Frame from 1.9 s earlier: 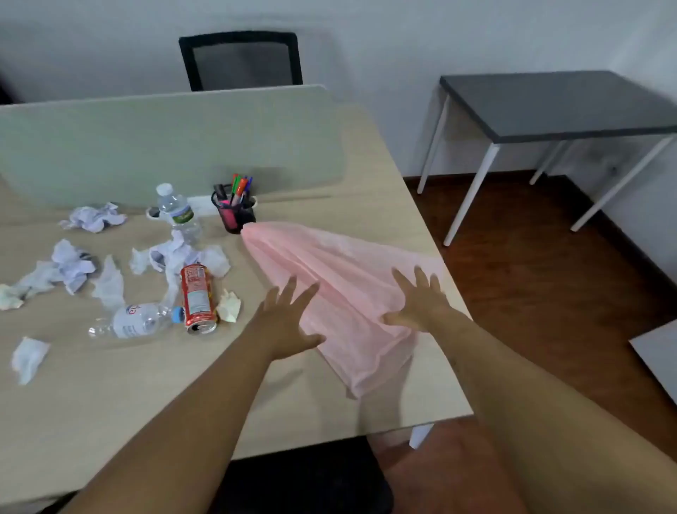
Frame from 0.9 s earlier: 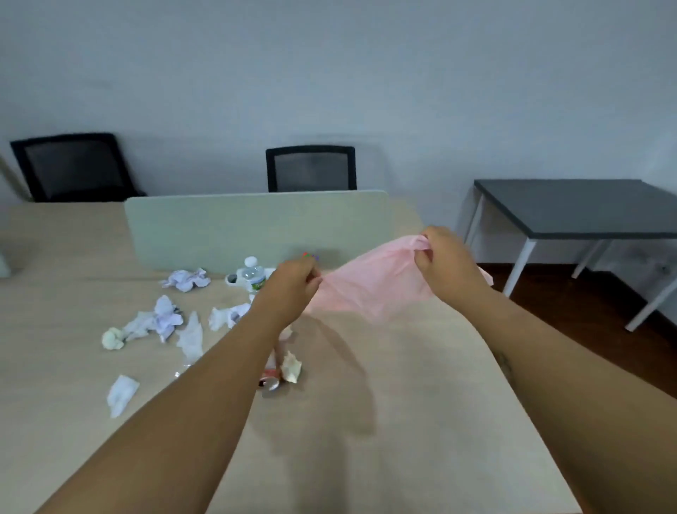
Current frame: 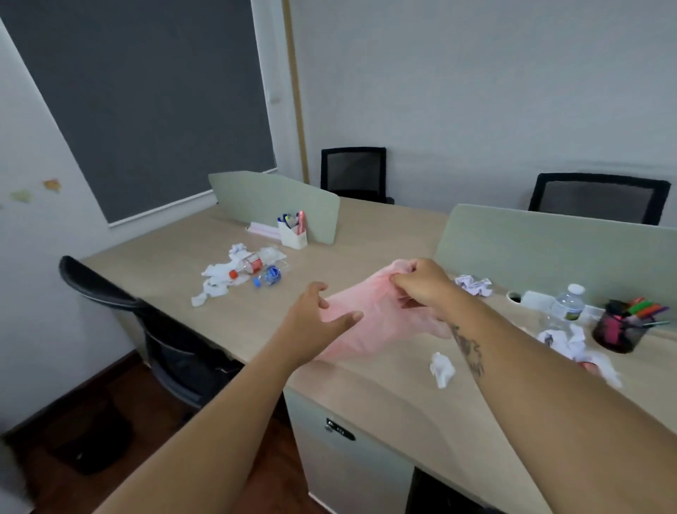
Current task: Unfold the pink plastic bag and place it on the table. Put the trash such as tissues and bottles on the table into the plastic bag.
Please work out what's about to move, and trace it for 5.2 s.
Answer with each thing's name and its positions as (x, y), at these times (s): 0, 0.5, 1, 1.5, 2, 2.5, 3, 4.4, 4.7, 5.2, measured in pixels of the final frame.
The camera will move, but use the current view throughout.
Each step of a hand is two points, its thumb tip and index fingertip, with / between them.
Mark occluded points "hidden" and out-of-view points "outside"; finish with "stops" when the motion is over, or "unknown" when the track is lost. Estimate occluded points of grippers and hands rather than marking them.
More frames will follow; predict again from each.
pink plastic bag: (376, 313) (338, 291) (327, 271) (352, 243) (351, 263) (328, 265) (346, 224) (357, 282) (368, 283) (391, 275)
yellowish and white tissue wad: (430, 316) (430, 316) (430, 316) (430, 316) (430, 316) (430, 316) (430, 316) (430, 316) (447, 342) (408, 295)
left hand: (359, 313)/(332, 289) (294, 270)/(300, 268) (325, 220)/(319, 219) (327, 206)/(330, 207) (335, 216)/(336, 214) (345, 214)/(343, 209) (330, 174)/(334, 171) (339, 264)/(333, 269) (368, 274)/(364, 278) (403, 232)/(395, 245)
right hand: (399, 279)/(397, 281) (360, 257)/(368, 262) (335, 232)/(343, 230) (414, 243)/(415, 243) (400, 245)/(401, 244) (378, 243)/(380, 239) (414, 225)/(410, 219) (403, 324)/(412, 306) (428, 353)/(430, 346) (402, 300)/(402, 296)

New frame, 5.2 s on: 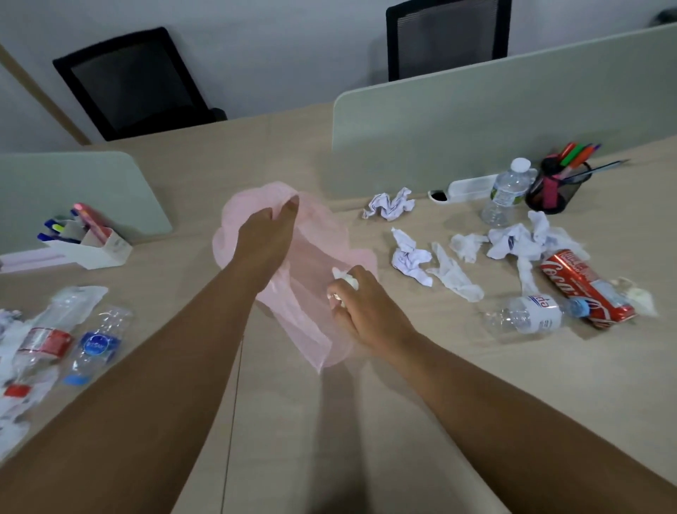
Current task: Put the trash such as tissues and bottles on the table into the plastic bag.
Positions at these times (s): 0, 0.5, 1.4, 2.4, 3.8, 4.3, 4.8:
pink plastic bag: (301, 270) (298, 270) (295, 256) (289, 251) (280, 246) (261, 247) (302, 265)
yellowish and white tissue wad: (342, 284) (335, 290) (316, 292) stops
crumpled paper and long tissue: (429, 264) (429, 264) (420, 263) (331, 284) (399, 284) stops
crumpled white paper: (388, 205) (388, 205) (388, 205) (388, 205) (298, 270) (368, 282) (368, 282)
left hand: (287, 193)/(279, 213) (290, 225)/(284, 240) (327, 239)/(324, 256) (299, 200)/(297, 222) (280, 199)/(280, 227) (298, 217)/(302, 238) (320, 223)/(324, 239)
right hand: (342, 306)/(337, 297) (326, 307)/(325, 263) (421, 281)/(425, 278) (327, 278)/(328, 258) (314, 289)/(318, 247) (365, 318)/(357, 323) (407, 315)/(405, 316)

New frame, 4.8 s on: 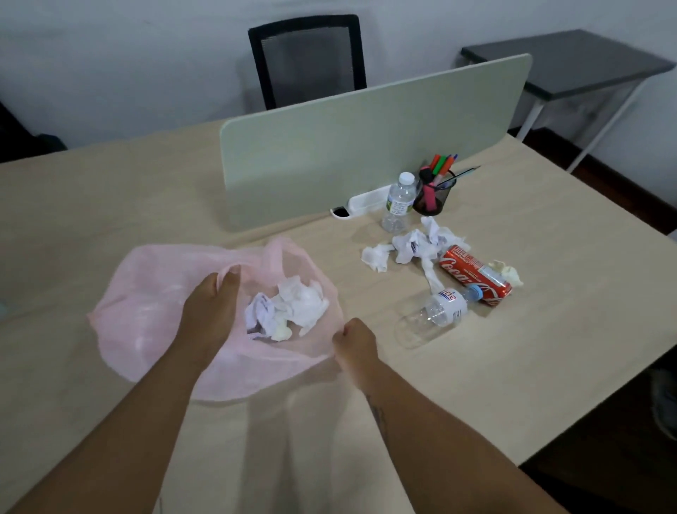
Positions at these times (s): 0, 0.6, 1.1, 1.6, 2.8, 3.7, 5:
pink plastic bag: (217, 318) (267, 297) (270, 296) (273, 302) (232, 311) (244, 292) (243, 297)
bunch of crumpled paper and tissues: (413, 246) (413, 246) (425, 253) (365, 269) (311, 301) hidden hidden
left hand: (230, 267)/(238, 283) (305, 252)/(307, 265) (304, 256)/(306, 268) (285, 245)/(277, 268) (281, 259)/(266, 291) (329, 238)/(316, 270) (298, 245)/(300, 263)
right hand: (342, 339)/(340, 340) (375, 260)/(387, 228) (402, 271)/(406, 265) (354, 298)/(357, 292) (330, 319)/(334, 313) (446, 289)/(458, 254) (391, 208)/(413, 164)

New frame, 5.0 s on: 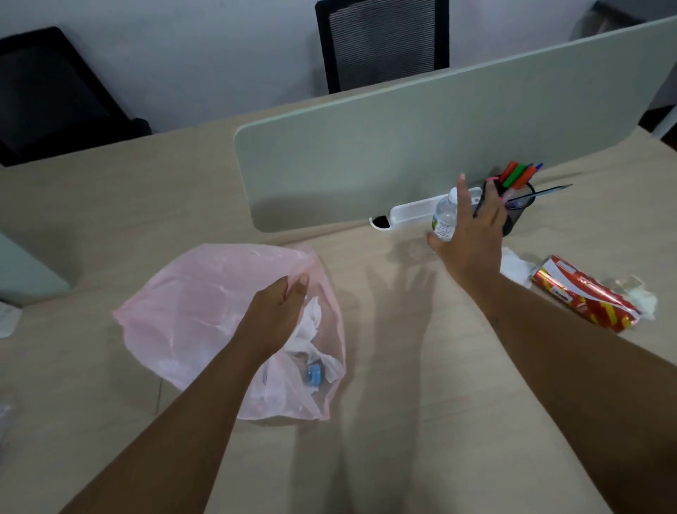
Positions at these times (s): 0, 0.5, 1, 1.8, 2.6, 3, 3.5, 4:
pink plastic bag: (233, 323) (230, 328) (218, 335) (229, 324) (212, 343) (221, 333) (233, 324) (246, 346)
red Coca-Cola can: (585, 294) (585, 294) (585, 294) (585, 294) (585, 294) (585, 294) (559, 288) (432, 290)
clear bottle with white cap and green label: (446, 216) (373, 270) (294, 342) (294, 342) (294, 342) (294, 342) hidden hidden
small white tissue: (516, 267) (516, 267) (516, 267) (427, 289) (303, 321) (303, 321) hidden hidden
left hand: (300, 273)/(307, 288) (268, 264)/(275, 279) (280, 274)/(273, 299) (289, 274)/(291, 298) (279, 295)/(272, 320) (290, 281)/(282, 309) (349, 261)/(337, 289) (368, 262)/(355, 294)
right hand: (431, 232)/(466, 180) (382, 263)/(403, 236) (325, 344)/(324, 313) (426, 306)/(421, 302) (515, 309)/(554, 249) (557, 324)/(606, 273) (547, 316)/(587, 304) (445, 328)/(461, 291)

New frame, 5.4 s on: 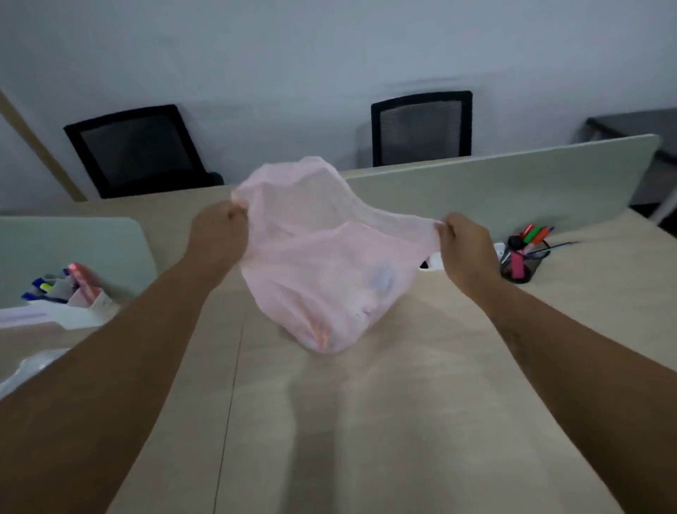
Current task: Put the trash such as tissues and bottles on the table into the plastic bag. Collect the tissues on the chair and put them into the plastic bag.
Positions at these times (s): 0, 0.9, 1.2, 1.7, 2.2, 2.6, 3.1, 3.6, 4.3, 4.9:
pink plastic bag: (328, 260) (459, 347) (468, 356) (471, 365) (513, 378) (541, 370) (569, 377) (563, 375) (556, 370) (574, 382)
red Coca-Cola can: (312, 326) (420, 357) (453, 366) stops
left hand: (208, 192)/(220, 205) (488, 361)/(474, 333) (511, 426)/(506, 402) (524, 484)/(542, 463) outside/(639, 470) outside/(659, 428) outside/(666, 418) stops
right hand: (452, 218)/(451, 233) outside outside outside outside outside outside outside outside outside

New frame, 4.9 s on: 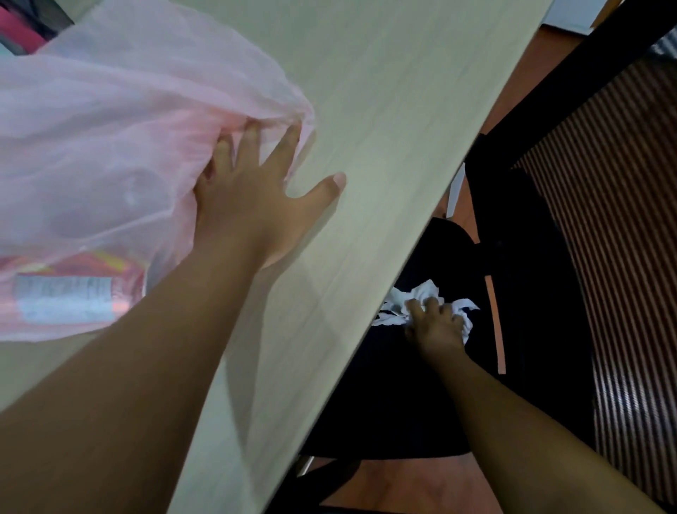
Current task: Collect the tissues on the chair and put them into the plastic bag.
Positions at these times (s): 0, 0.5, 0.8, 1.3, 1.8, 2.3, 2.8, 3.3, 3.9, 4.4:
pink plastic bag: (127, 164) (100, 162) (75, 186) hidden hidden hidden hidden hidden hidden hidden
red Coca-Cola can: (58, 295) (58, 295) (58, 295) outside hidden hidden hidden outside outside outside
bunch of white tissues: (426, 307) (453, 292) (500, 244) hidden hidden hidden outside hidden hidden hidden
left hand: (337, 179)/(293, 116) (324, 172)/(292, 122) (298, 191)/(301, 163) unknown
right hand: (409, 324)/(412, 301) (442, 312)/(447, 294) (490, 281)/(493, 264) outside/(443, 45) unknown

